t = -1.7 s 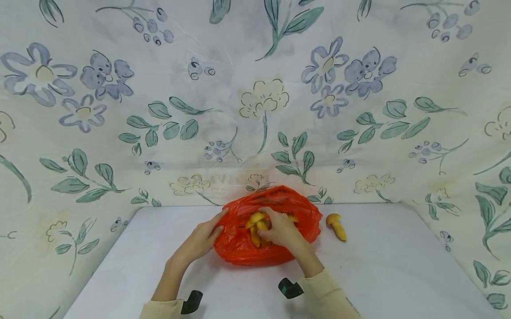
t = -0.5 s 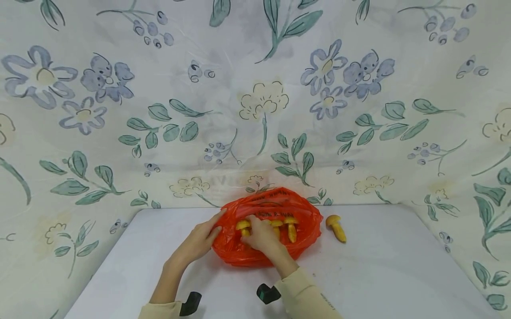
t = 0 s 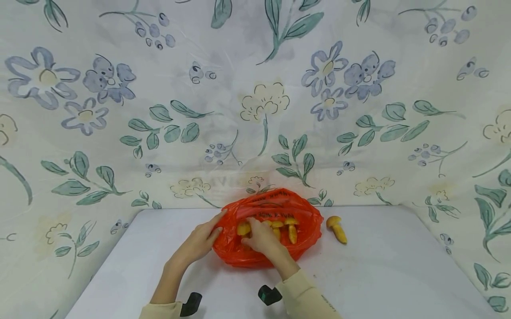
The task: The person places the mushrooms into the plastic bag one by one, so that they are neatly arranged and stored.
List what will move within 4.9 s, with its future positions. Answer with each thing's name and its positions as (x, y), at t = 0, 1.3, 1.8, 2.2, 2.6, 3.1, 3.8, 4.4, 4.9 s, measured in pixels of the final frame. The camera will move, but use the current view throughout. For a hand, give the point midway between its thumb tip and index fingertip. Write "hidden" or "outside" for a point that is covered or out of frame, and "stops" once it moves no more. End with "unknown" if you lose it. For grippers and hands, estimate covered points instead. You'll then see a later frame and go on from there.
right hand: (232, 228) (283, 216) (304, 220) (311, 220) (317, 221) (322, 222) (324, 224) stops

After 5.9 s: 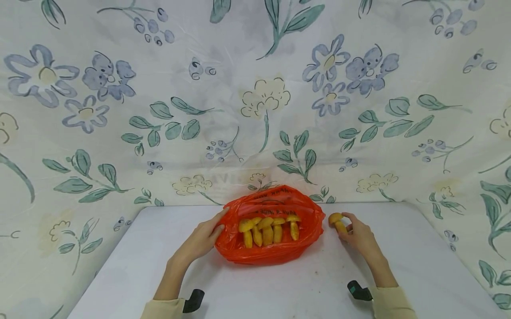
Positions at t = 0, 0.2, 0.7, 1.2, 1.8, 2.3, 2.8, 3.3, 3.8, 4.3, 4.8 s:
yellow mushroom: (339, 224) (339, 224) (338, 225) (339, 223) (338, 218) (337, 212) (334, 210) (330, 210) (326, 210) (315, 210) (302, 207)
right hand: (327, 223) (327, 223) (327, 223) (327, 221) (327, 217) (325, 212) (322, 209) (318, 210) (315, 209) (304, 210) (290, 206)

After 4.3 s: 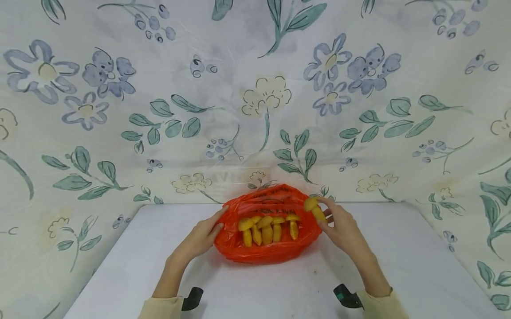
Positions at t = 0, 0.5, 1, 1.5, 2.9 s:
yellow mushroom: (315, 210) (302, 207) (293, 213) (288, 217) (284, 226)
right hand: (304, 209) (290, 205) (280, 212) (275, 216) (271, 220)

